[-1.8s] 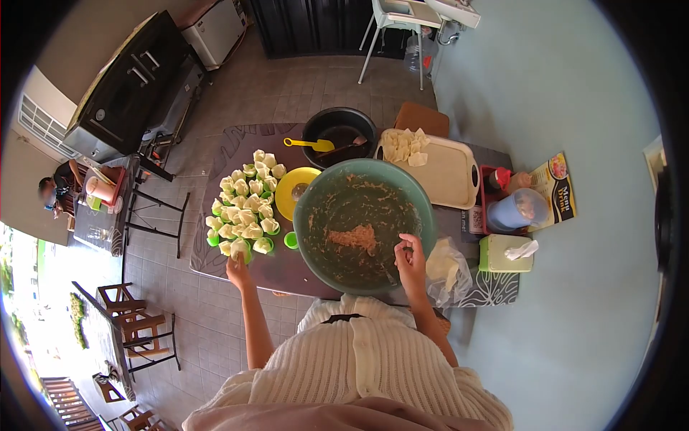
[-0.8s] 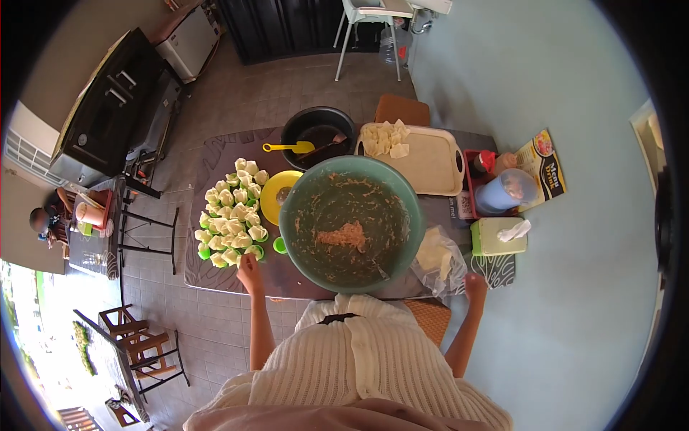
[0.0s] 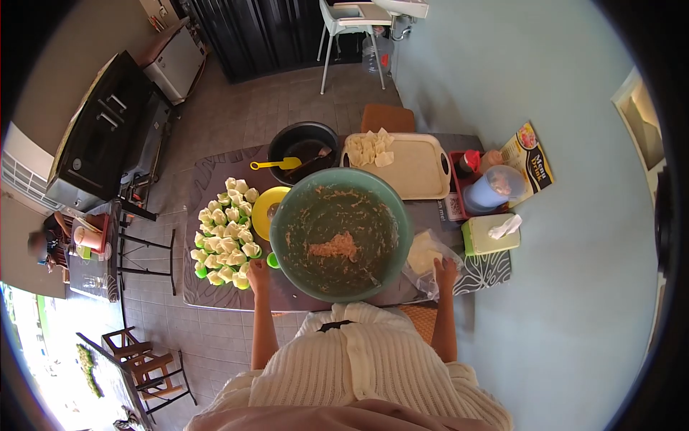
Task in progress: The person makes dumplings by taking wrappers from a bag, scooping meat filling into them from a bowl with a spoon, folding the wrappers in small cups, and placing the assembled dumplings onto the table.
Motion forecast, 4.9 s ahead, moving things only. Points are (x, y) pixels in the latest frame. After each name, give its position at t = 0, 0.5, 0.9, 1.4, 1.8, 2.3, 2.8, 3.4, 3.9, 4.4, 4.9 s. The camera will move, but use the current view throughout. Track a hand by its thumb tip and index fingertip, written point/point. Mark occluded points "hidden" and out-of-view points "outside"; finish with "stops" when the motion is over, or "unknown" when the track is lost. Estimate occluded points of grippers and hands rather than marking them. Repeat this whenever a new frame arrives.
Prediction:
dumpling wrapper: hidden (424, 252) (409, 237) (346, 253) (346, 256) (344, 259) (340, 258) (346, 258) (342, 263) (341, 260) (342, 273)
left hand: (263, 260)/(259, 263) (256, 260)/(254, 262) (267, 242)/(271, 238) (328, 253)/(331, 238) (332, 257)/(329, 255) (331, 258)/(328, 259) (332, 259)/(328, 261) (331, 259)/(329, 260) (334, 262)/(334, 251) (330, 265)/(327, 264) (336, 270)/(335, 266)
right hand: (435, 260)/(446, 256) (442, 265)/(450, 265) (419, 238)/(418, 228) (363, 251)/(361, 235) (363, 254)/(363, 243) (360, 253)/(357, 247) (356, 259)/(351, 252) (360, 254)/(359, 251) (356, 257)/(358, 250) (356, 259)/(356, 252) (348, 269)/(344, 263)

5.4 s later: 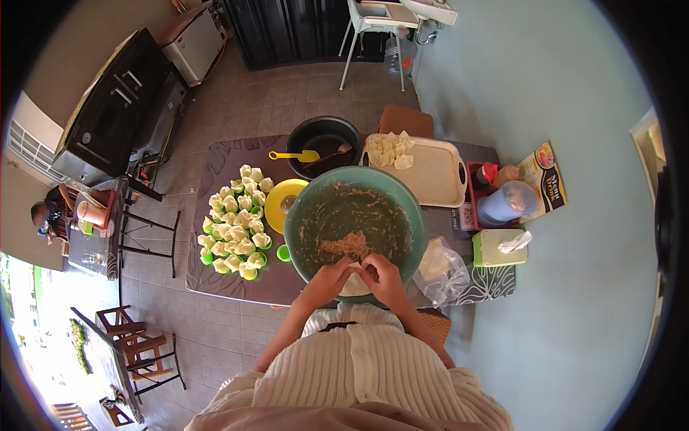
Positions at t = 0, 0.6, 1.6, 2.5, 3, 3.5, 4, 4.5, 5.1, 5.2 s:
dumpling wrapper: (354, 280) (356, 273) (365, 269) (355, 261) (352, 265) (305, 253) (288, 248) (288, 246) (301, 243) (306, 242)
small green cup: hidden (282, 253) (269, 248) (359, 258) (330, 255) (303, 253) (294, 249) (291, 251) hidden hidden
metal spoon: hidden hidden hidden hidden hidden hidden hidden (371, 250) (369, 231) (371, 228)
left hand: (350, 271)/(348, 270) (281, 253)/(271, 257) (270, 249)/(266, 234) (349, 257)/(354, 238) (344, 258)/(348, 250) (308, 251)/(309, 240) (290, 243)/(292, 235) (287, 240)/(294, 236) (298, 238)/(304, 229) (302, 236)/(308, 228)
right hand: (359, 271)/(365, 266) (368, 265)/(368, 253) (375, 259)/(379, 256) (367, 262)/(375, 259) (365, 263)/(373, 257) (385, 269)/(387, 268) (391, 258)/(392, 258) (388, 251)/(386, 255) (399, 245)/(395, 252) (401, 244)/(397, 251)

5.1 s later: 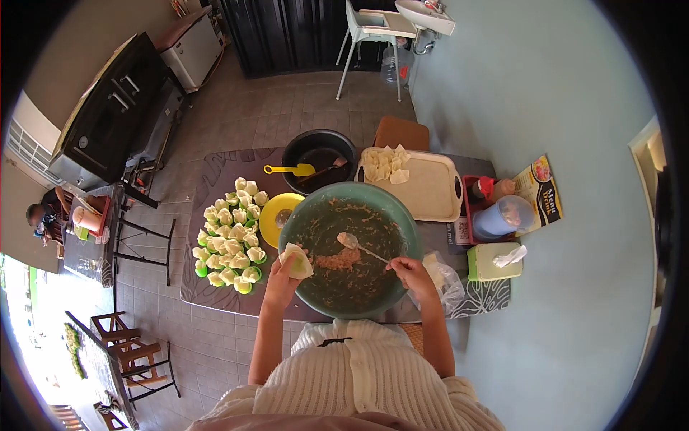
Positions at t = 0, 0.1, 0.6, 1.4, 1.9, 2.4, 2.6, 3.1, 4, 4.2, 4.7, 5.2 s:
dumpling wrapper: (296, 261) (300, 260) (312, 256) (311, 257) (309, 256) (299, 257) (296, 259) (297, 259) (297, 260) (313, 259) (336, 262) (337, 263)
metal spoon: (364, 249) (366, 246) (378, 245) (371, 241) (365, 238) (362, 245) (363, 251) (359, 252) (364, 239) (372, 238) (362, 272) (374, 261)
left hand: (293, 256)/(299, 247) (296, 254)/(303, 246) (290, 244)/(313, 240) (307, 251)/(314, 242) (304, 251)/(312, 242) (293, 252)/(301, 243) (290, 253)/(298, 243) (289, 252)/(299, 243) (293, 255)/(301, 247) (307, 255)/(314, 247) (313, 247)/(339, 244) (315, 249)/(340, 248)
right hand: (393, 263)/(390, 270) (396, 262)/(391, 269) (406, 264)/(398, 267) (391, 255)/(391, 254) (386, 250)/(383, 250) (382, 251)/(378, 249) (381, 255)/(374, 252) (372, 255)/(369, 251) (396, 245)/(392, 251) (407, 250)/(400, 255) (397, 286)/(395, 278) unknown

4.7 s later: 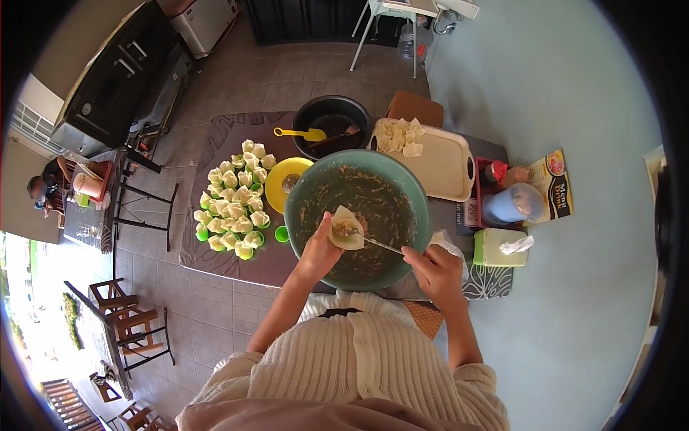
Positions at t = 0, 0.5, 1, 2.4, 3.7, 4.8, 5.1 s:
dumpling wrapper: (346, 230) (346, 231) (336, 230) (351, 245) (264, 254) (229, 256) (229, 256)
small green cup: hidden hidden hidden hidden (266, 260) (231, 261) (231, 261)
metal spoon: (374, 241) (386, 231) (398, 221) hidden (382, 258) stops
left hand: (323, 212)/(350, 212) (325, 214)/(351, 215) (313, 214)/(339, 213) (359, 256)/(362, 236) (263, 253)/(257, 255) (284, 242)/(281, 235) (280, 237)/(278, 236)

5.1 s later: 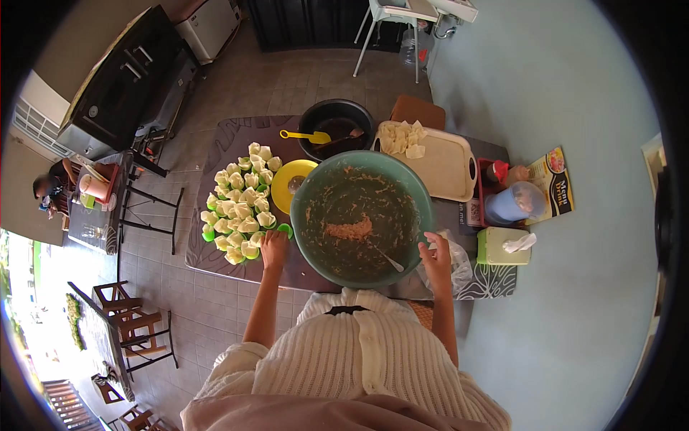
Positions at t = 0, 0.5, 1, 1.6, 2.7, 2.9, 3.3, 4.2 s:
small green cup: (283, 230) (272, 228) (283, 199) (270, 232) (295, 254) stops
clear plastic bag of wrappers: (456, 266) (456, 266) (456, 266) (451, 260) (450, 264) (450, 266) (461, 264) (472, 279)
dumpling wrapper: hidden hidden hidden hidden hidden hidden (464, 267) (422, 234)
dumpling wrapper: hidden hidden hidden hidden hidden hidden (466, 268) (428, 232)
left hand: (286, 237)/(284, 236) (279, 238)/(277, 234) (276, 210)/(278, 207) (262, 224)/(264, 222) (288, 255)/(290, 249) (279, 246)/(279, 236) (316, 222)/(320, 213) (419, 265)/(419, 257)
right hand: (421, 245)/(426, 233) (428, 240)/(433, 229) (457, 280)/(454, 281) (452, 263)/(451, 266) (461, 261)/(463, 265) (464, 261)/(467, 263) (485, 262)/(487, 261) (442, 235)/(442, 230)

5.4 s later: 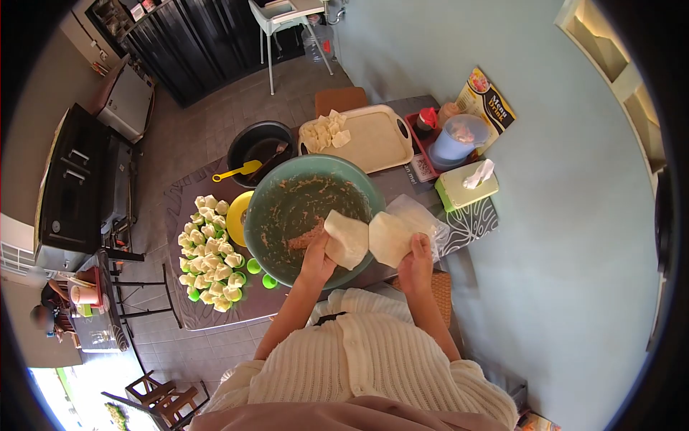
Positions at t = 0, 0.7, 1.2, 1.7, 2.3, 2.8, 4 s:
dumpling wrapper: (346, 239) (315, 247) (330, 244) (322, 247) (316, 262) (316, 280) (306, 265)
dumpling wrapper: (391, 238) (407, 226) stops
left hand: (324, 229)/(334, 221) (280, 240)/(301, 227) (310, 242)/(311, 236) (307, 251)/(304, 252) (304, 262)/(309, 239) (311, 269)/(313, 262) (255, 277)/(250, 273)
right hand: (417, 236)/(415, 234) (426, 223)/(431, 219) (344, 236)/(334, 232) (337, 240)/(337, 235) (329, 256)/(317, 250) (316, 265)/(317, 257) (312, 251)/(314, 246)

